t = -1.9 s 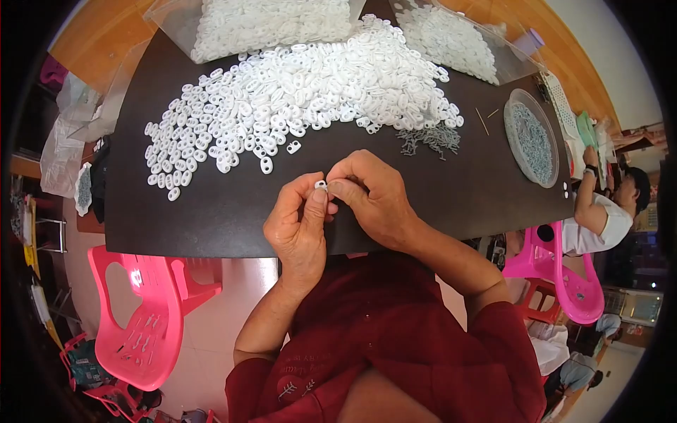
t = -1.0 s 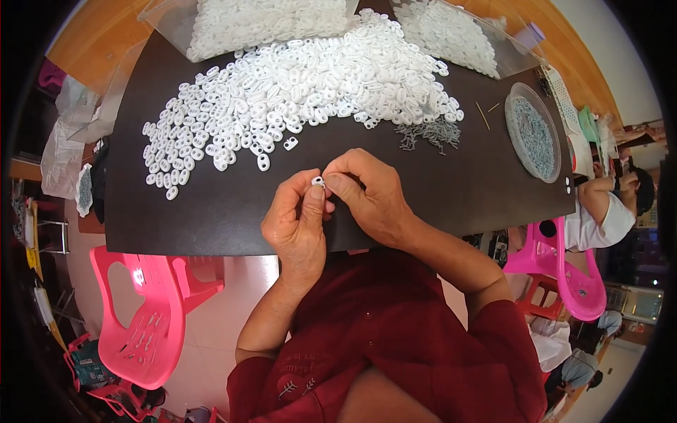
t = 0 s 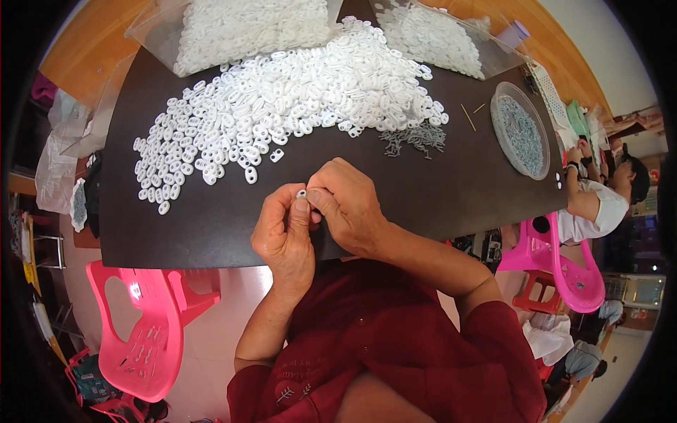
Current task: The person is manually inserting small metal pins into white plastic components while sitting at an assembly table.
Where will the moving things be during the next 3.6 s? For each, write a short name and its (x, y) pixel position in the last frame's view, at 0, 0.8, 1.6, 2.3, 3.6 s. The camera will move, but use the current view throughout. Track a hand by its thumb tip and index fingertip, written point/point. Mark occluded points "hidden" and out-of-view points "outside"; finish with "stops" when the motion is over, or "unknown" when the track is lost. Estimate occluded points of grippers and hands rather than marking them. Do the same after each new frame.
white oval plastic shell: hidden hidden (313, 170) (326, 174) (312, 181)
left hand: (303, 196)/(304, 188) (295, 195)/(294, 181) (294, 198)/(288, 179) (304, 195)/(300, 177) (299, 197)/(297, 184)
right hand: (314, 190)/(319, 194) (350, 124)/(343, 110) (321, 171)/(317, 167) (335, 176)/(327, 167) (322, 182)/(315, 174)

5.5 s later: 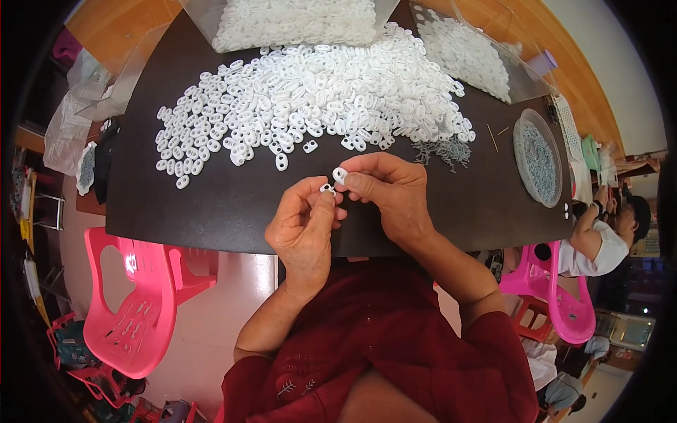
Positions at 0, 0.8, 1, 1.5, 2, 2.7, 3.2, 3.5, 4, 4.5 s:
small white plastic insert: (327, 189) (327, 187) (333, 189) (341, 190) (343, 193) (341, 196) (342, 194) (340, 194) (338, 199) (334, 201)
white oval plastic shell: (341, 176) (335, 182) (337, 182) (342, 183) (345, 186) (342, 187) (343, 185) (341, 186) (340, 191) (335, 195)
left hand: (327, 192)/(325, 178) (324, 189)/(320, 168) (325, 186)/(323, 166) (330, 187)/(329, 171) (334, 190)/(335, 171) (331, 193)/(333, 171) (335, 194)/(334, 169) (334, 195)/(333, 171) (332, 200)/(330, 176) (326, 207)/(323, 183)
right hand: (349, 176)/(344, 167) (346, 193)/(342, 173) (347, 194)/(345, 170) (348, 195)/(352, 172) (347, 199)/(354, 174) (346, 201)/(355, 177) (346, 200)/(353, 176) (343, 203)/(352, 179) (341, 205)/(351, 182) (339, 207)/(349, 187)

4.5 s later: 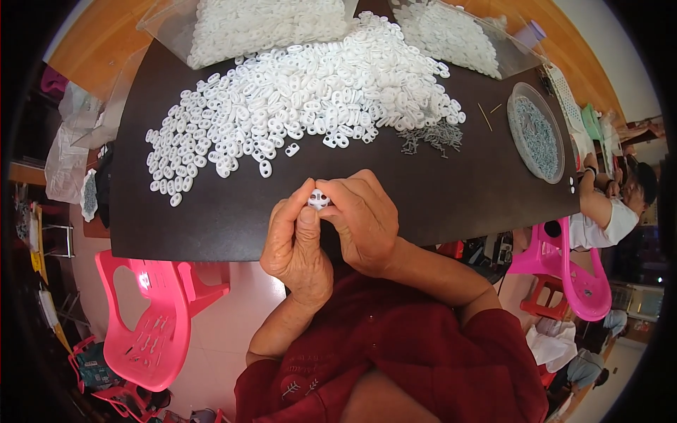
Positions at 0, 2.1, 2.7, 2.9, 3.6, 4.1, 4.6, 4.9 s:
small white plastic insert: (318, 203) (346, 183) (368, 191) (367, 191) (358, 194) (357, 196) (350, 195) (346, 194)
white oval plastic shell: (318, 197) (346, 176) (368, 180) (366, 180) (357, 185) (357, 187) (352, 188) (349, 185)
left hand: (311, 209)/(306, 186) (332, 186)/(328, 162) (355, 192)/(350, 169) (351, 192)/(347, 169) (348, 198)/(340, 175) (350, 198)/(343, 177) (351, 198)/(343, 175) (346, 199)/(334, 173)
right hand: (324, 208)/(329, 187) (353, 197)/(367, 174) (366, 202)/(377, 164) (365, 201)/(375, 163) (359, 201)/(366, 167) (367, 189)/(362, 173) (364, 188)/(357, 176) (362, 187)/(355, 172)

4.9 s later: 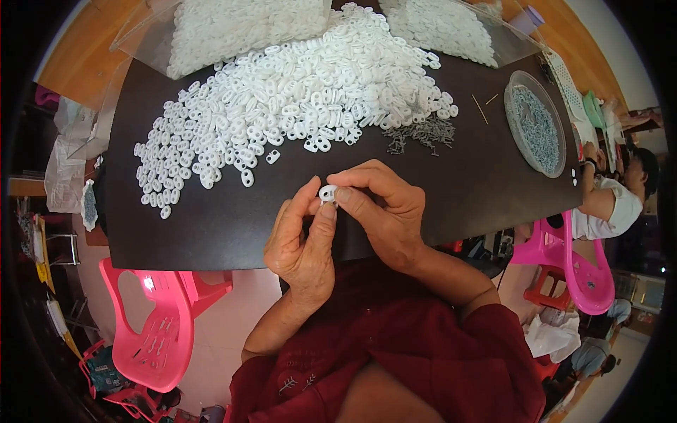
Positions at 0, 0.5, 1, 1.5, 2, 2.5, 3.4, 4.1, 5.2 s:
small white plastic insert: (327, 201) (320, 200) (320, 203) (317, 207) (309, 214) (306, 212) (304, 214) (313, 205) hidden
white oval plastic shell: (329, 192) (320, 193) (317, 195) (316, 198) (307, 205) (306, 204) (304, 208) (313, 202) hidden
left hand: (328, 206)/(313, 181) (315, 203)/(302, 179) (308, 201)/(303, 178) (305, 206)/(305, 185) (296, 212)/(294, 191) (295, 215)/(296, 193) (290, 215)/(293, 198) (294, 207)/(300, 187) (267, 174)/(272, 158)
right hand: (343, 193)/(335, 178) (336, 200)/(329, 182) (327, 208)/(323, 183) (322, 212)/(321, 188) (317, 217)/(312, 192) (314, 217)/(313, 194) (310, 216)/(310, 197) (322, 203)/(318, 191) (432, 94)/(426, 81)

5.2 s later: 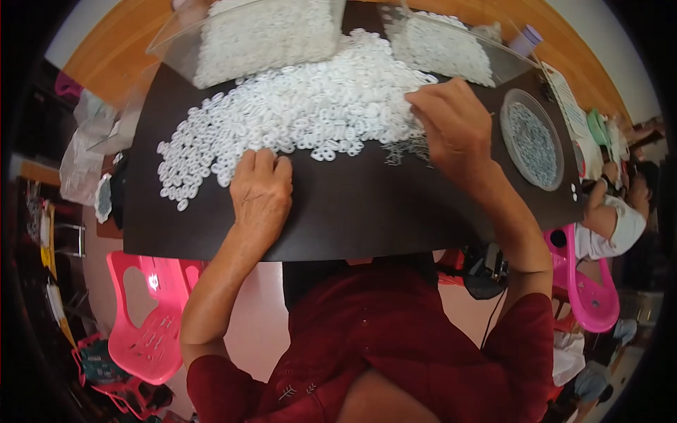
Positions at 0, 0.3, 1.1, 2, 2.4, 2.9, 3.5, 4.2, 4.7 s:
small white plastic insert: hidden hidden hidden (324, 187) (319, 192) (321, 201) (315, 200) (313, 204) (307, 197)
small metal spring pin: hidden hidden hidden hidden (333, 188) (327, 199) (322, 199) hidden hidden
left hand: (278, 177)/(283, 164) (292, 184)/(303, 172) (300, 187)/(311, 178) (327, 190)/(326, 183) (325, 198)/(325, 183) (320, 204)/(316, 177) (314, 205)/(312, 177) (312, 209)/(310, 183) (309, 199)/(302, 178)
right hand: (422, 109)/(415, 97) (418, 149)/(415, 139) (398, 157)/(401, 157) (365, 177)/(361, 171) (341, 193)/(338, 183) (334, 201)/(332, 188) (330, 201)/(324, 190) (325, 203)/(323, 198) (320, 204)/(319, 194)

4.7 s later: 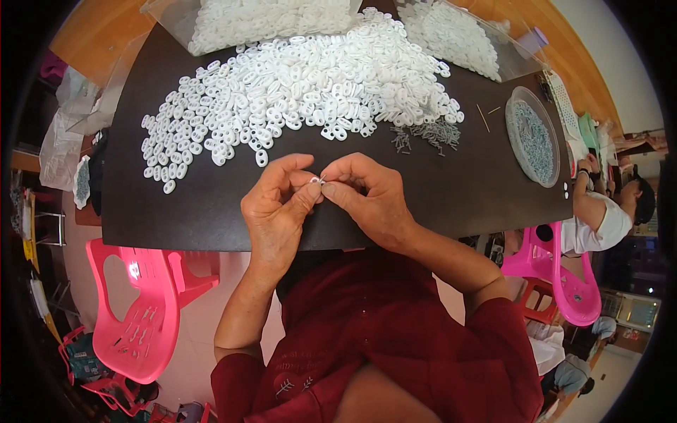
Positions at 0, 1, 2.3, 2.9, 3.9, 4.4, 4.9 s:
small metal spring pin: hidden (313, 175) (309, 162) (312, 166) (315, 168) (317, 172) (315, 161)
white oval plastic shell: hidden (339, 141) (306, 152) (310, 155) (319, 156) (318, 158) (331, 152)
left hand: (318, 183)/(310, 159) (309, 181)/(308, 168) (303, 157)/(307, 141) (304, 156)/(307, 147) (306, 161)/(312, 154) (308, 160)/(314, 158) (305, 161)/(311, 150)
right hand: (329, 188)/(327, 177) (342, 147)/(346, 139) (321, 151)/(320, 163) (333, 141)/(339, 139) (326, 151)/(309, 145) (324, 155)/(316, 148) (338, 153)/(333, 144)

